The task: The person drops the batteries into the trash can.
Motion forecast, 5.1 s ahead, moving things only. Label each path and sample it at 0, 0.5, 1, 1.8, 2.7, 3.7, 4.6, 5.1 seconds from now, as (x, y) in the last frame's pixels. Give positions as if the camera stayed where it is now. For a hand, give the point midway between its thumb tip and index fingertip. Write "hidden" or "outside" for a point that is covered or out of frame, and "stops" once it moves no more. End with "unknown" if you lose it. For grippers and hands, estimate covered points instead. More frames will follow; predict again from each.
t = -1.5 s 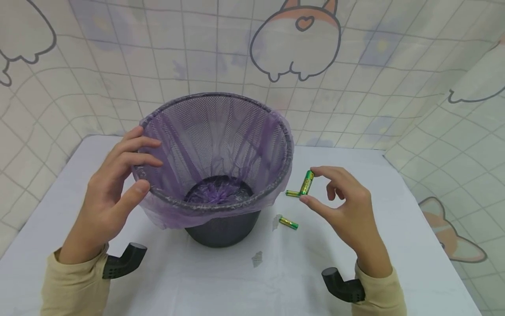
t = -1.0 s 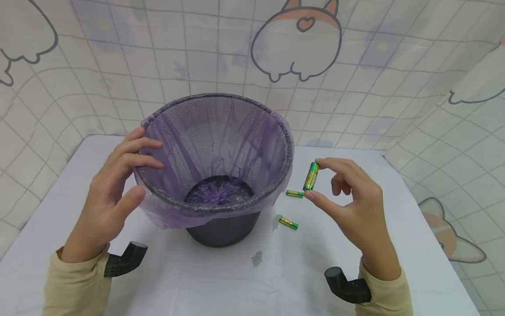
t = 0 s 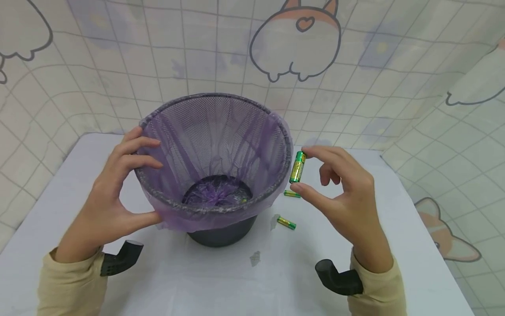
green and yellow battery: (297, 167) (279, 158) (272, 159) hidden hidden hidden hidden hidden
right hand: (296, 169) (279, 163) (271, 162) (287, 163) (300, 172) (297, 183) (295, 192) (294, 195)

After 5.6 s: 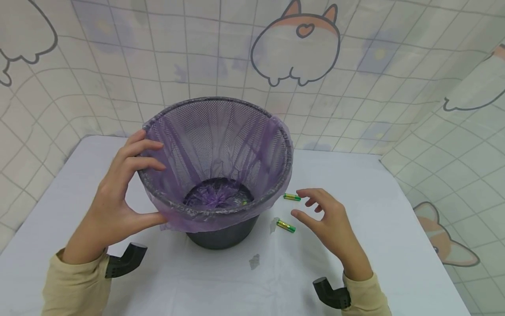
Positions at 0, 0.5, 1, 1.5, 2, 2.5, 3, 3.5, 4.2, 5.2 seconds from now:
green and yellow battery: (286, 226) (286, 226) (286, 226) (286, 226) (286, 226) (286, 226) (286, 226) (285, 226) (287, 222) (294, 214)
right hand: (292, 201) (292, 205) (291, 208) (289, 212) (289, 215) (285, 220) (284, 225) (282, 225) (284, 222) (290, 212)

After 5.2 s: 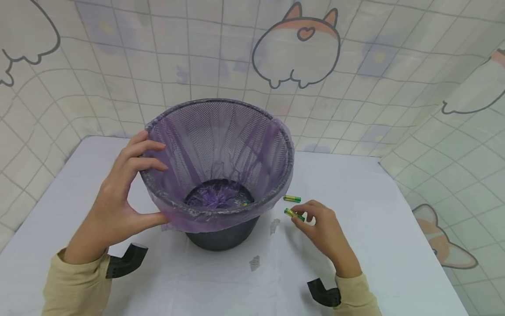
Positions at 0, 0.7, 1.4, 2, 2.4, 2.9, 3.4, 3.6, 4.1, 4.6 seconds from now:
green and yellow battery: (294, 215) (298, 210) (301, 204) (304, 200) (307, 196) (308, 193) (308, 190) (308, 188) (308, 186) (310, 183)
right hand: (290, 213) (294, 209) (297, 203) (302, 198) (304, 194) (306, 193) (306, 190) (306, 188) (306, 186) (309, 184)

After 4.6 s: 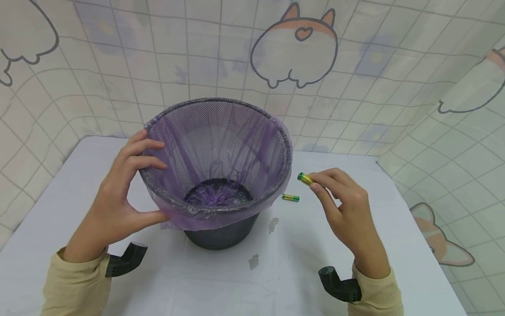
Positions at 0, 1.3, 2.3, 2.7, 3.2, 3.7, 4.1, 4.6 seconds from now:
green and yellow battery: (309, 182) (303, 168) (290, 162) (285, 162) (244, 198) stops
right hand: (307, 182) (301, 168) (287, 163) (283, 159) (290, 157) (297, 161) (298, 165) (299, 170)

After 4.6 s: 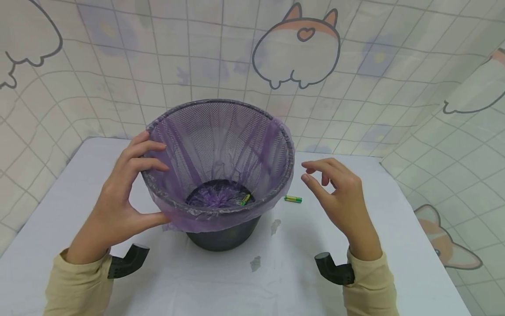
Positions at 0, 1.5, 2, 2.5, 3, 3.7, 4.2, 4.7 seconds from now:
right hand: (301, 171) (300, 183) (299, 184) (297, 186) (293, 189) (292, 193) (290, 196) (290, 198)

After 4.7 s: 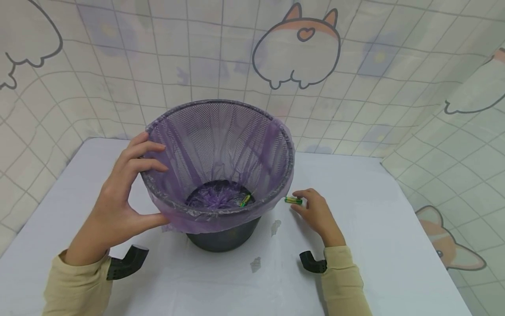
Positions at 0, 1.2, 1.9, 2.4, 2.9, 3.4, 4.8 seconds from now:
green and yellow battery: (294, 200) (293, 208) (293, 203) (294, 202) (296, 201) (296, 196) (308, 187)
right hand: (290, 199) (289, 206) (290, 202) (290, 201) (290, 199) (291, 195) (301, 186)

